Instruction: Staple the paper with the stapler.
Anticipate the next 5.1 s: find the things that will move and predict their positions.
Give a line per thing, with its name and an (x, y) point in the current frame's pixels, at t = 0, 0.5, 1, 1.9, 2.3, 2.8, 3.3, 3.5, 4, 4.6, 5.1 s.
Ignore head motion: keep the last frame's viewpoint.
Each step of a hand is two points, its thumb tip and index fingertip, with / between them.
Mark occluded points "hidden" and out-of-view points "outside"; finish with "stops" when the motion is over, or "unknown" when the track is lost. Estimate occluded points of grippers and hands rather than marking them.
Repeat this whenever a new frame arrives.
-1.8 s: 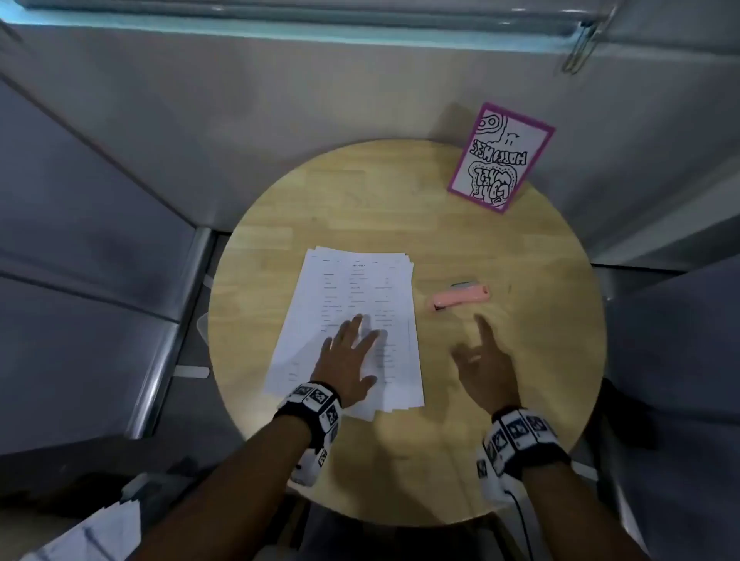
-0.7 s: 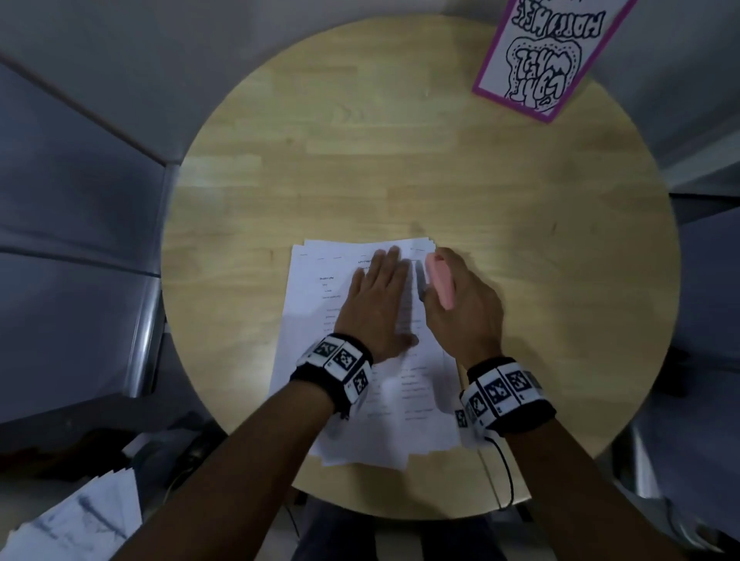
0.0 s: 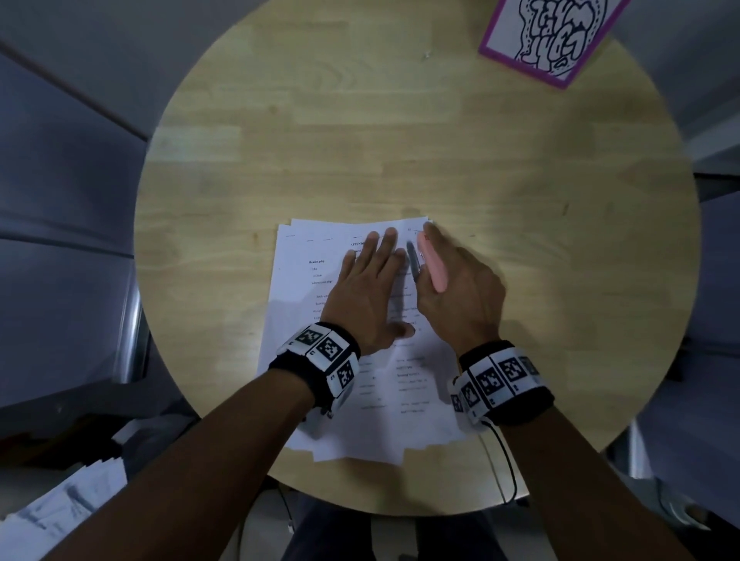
pink stapler: (431, 260) (428, 252) (423, 245) (439, 227) (442, 252) (439, 250) (435, 244) (438, 243) (436, 237) (432, 201) (415, 251)
left hand: (417, 327)/(400, 245) (417, 331)/(400, 245) (417, 330)/(399, 245) (413, 330)/(400, 244) (414, 329)/(403, 239) (415, 329)/(406, 234) (416, 331)/(404, 236) (416, 330)/(404, 237) (416, 329)/(405, 239) (414, 328)/(396, 239) (412, 329)/(378, 251)
right hand: (423, 272)/(431, 226) (421, 259)/(432, 215) (419, 253)/(426, 209) (430, 230)/(447, 187) (432, 257)/(448, 215) (431, 256)/(446, 215) (430, 250)/(440, 207) (431, 250)/(446, 208) (429, 243)/(442, 203) (425, 207)/(440, 168) (406, 258)/(410, 214)

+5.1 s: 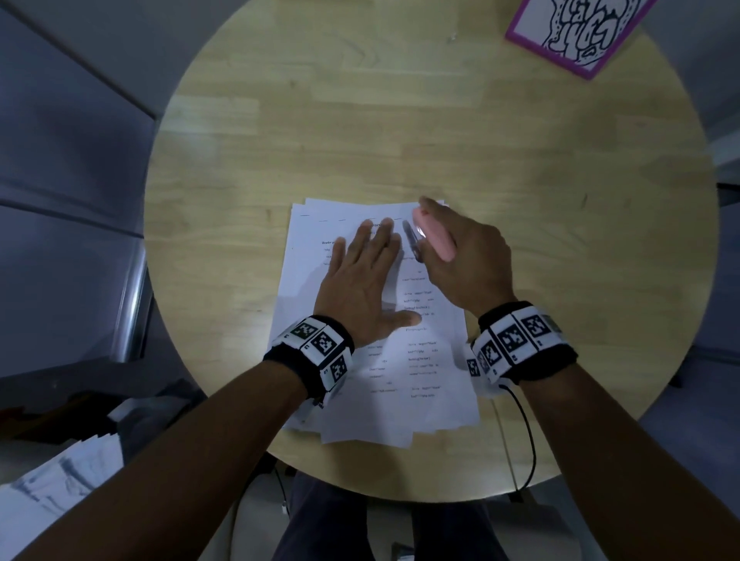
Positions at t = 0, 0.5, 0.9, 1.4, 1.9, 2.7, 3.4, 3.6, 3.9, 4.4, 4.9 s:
pink stapler: (432, 234) (422, 232) (421, 233) (411, 223) (413, 224) (419, 196) (395, 232) (393, 233) (391, 233) (388, 225) (381, 220)
left hand: (424, 314)/(393, 233) (423, 314)/(392, 231) (423, 314)/(392, 231) (422, 314)/(390, 234) (423, 315)/(389, 234) (410, 308)/(391, 232) (393, 305)/(364, 229) (393, 306)/(365, 229) (395, 305)/(365, 229) (395, 306)/(364, 239) (396, 306)/(366, 238)
right hand: (422, 241)/(429, 196) (415, 239)/(421, 197) (412, 240)/(421, 199) (415, 234)/(416, 194) (409, 228)/(416, 189) (410, 197)/(427, 168) (387, 237)/(392, 196) (385, 236)/(391, 196) (380, 235)/(394, 199) (380, 230)/(390, 193) (378, 232)/(383, 184)

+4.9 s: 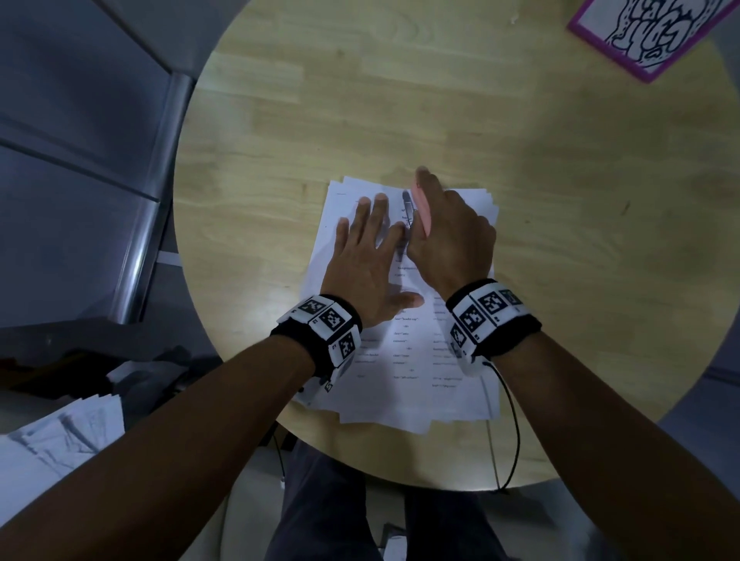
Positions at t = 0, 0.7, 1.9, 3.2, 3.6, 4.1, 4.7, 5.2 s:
pink stapler: (421, 207) (418, 179) (400, 217) (391, 191) (390, 177) (379, 220) (376, 217) (374, 206)
left hand: (426, 296)/(401, 224) (423, 294)/(403, 222) (411, 289)/(362, 211) (410, 288)/(362, 213) (382, 289)/(361, 212) (381, 291)/(350, 220) stops
right hand: (417, 220)/(427, 170) (413, 183)/(426, 145) (392, 223)/(400, 181) (387, 197)/(398, 154) (383, 181)/(396, 144) (370, 227)/(376, 184) (373, 220)/(378, 178) (367, 212)/(377, 169)

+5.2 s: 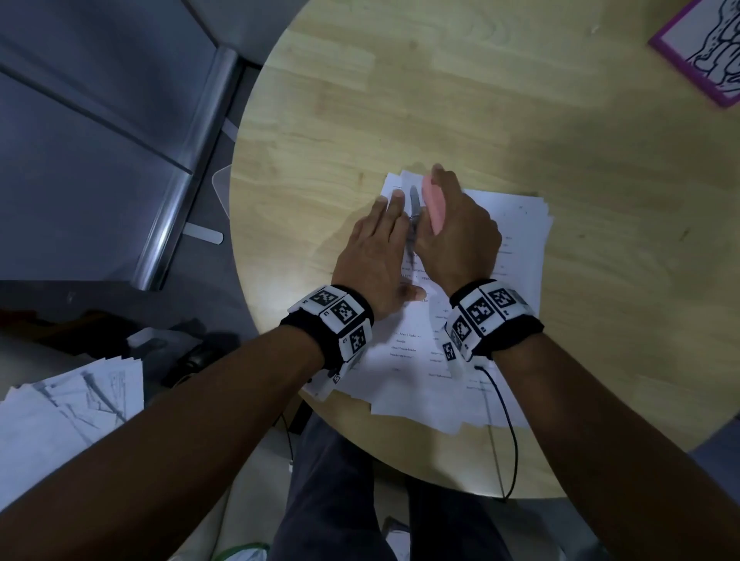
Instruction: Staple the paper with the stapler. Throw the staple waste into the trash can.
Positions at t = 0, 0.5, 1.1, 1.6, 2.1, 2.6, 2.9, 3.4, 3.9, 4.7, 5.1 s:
pink stapler: (431, 204) (431, 196) (430, 184) (430, 187) (421, 200) (412, 196) (415, 194) (409, 155) (431, 183) (450, 217) (457, 228)
left hand: (431, 292)/(403, 211) (428, 291)/(403, 211) (428, 289)/(404, 209) (408, 281)/(399, 220) (410, 280)/(388, 207) (408, 281)/(390, 207) (409, 281)/(391, 207) (410, 283)/(392, 209) (392, 209)/(390, 170) (415, 207)/(421, 205) (389, 206)/(393, 208)
right hand: (424, 208)/(440, 166) (425, 196)/(440, 159) (424, 187)/(441, 151) (420, 183)/(437, 147) (412, 204)/(420, 163) (410, 199)/(416, 159) (409, 199)/(421, 156) (401, 159)/(414, 121) (427, 176)/(434, 136) (443, 215)/(449, 171) (440, 238)/(460, 206)

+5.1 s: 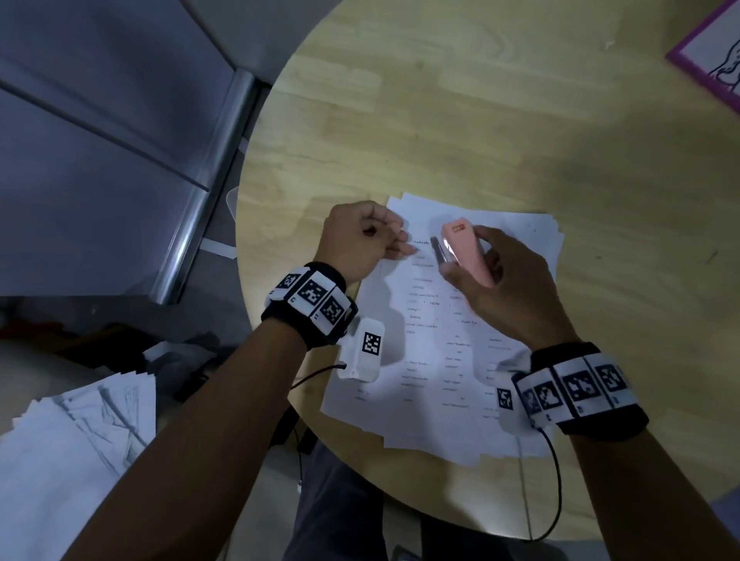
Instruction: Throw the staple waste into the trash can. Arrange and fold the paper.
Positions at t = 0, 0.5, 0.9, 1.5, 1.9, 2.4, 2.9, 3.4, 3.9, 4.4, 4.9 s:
pink stapler: (465, 251) (469, 259) (471, 264) (471, 264) (471, 264) (471, 264) (471, 264) (471, 264) (545, 277) outside hidden
stack of printed white paper: (451, 325) (451, 325) (451, 325) (451, 325) (451, 325) (451, 325) (451, 325) (451, 325) (451, 325) (445, 319) (440, 309)

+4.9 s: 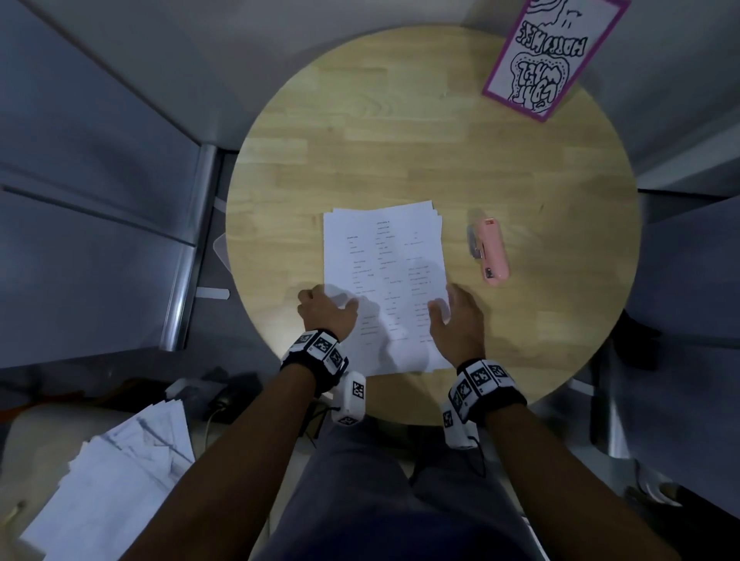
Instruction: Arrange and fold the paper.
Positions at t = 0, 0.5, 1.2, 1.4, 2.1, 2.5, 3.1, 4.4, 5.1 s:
stack of printed white paper: (386, 287) (388, 284) (394, 280) (392, 278) (383, 226) (399, 214) (398, 212) (401, 264) (398, 272)
left hand: (353, 299)/(322, 293) (367, 298)/(331, 292) (355, 298)/(352, 295) (344, 305)/(344, 293) (336, 267)/(336, 244) (340, 231)/(331, 207) (336, 215)/(328, 186) (358, 262)/(355, 255) (379, 248)/(363, 245)
right hand: (433, 302)/(447, 290) (428, 304)/(445, 289) (427, 322)/(439, 305) (427, 321)/(440, 305) (428, 239)/(430, 224) (429, 231)/(442, 214) (436, 223)/(442, 210) (433, 275)/(435, 251) (433, 280)/(433, 261)

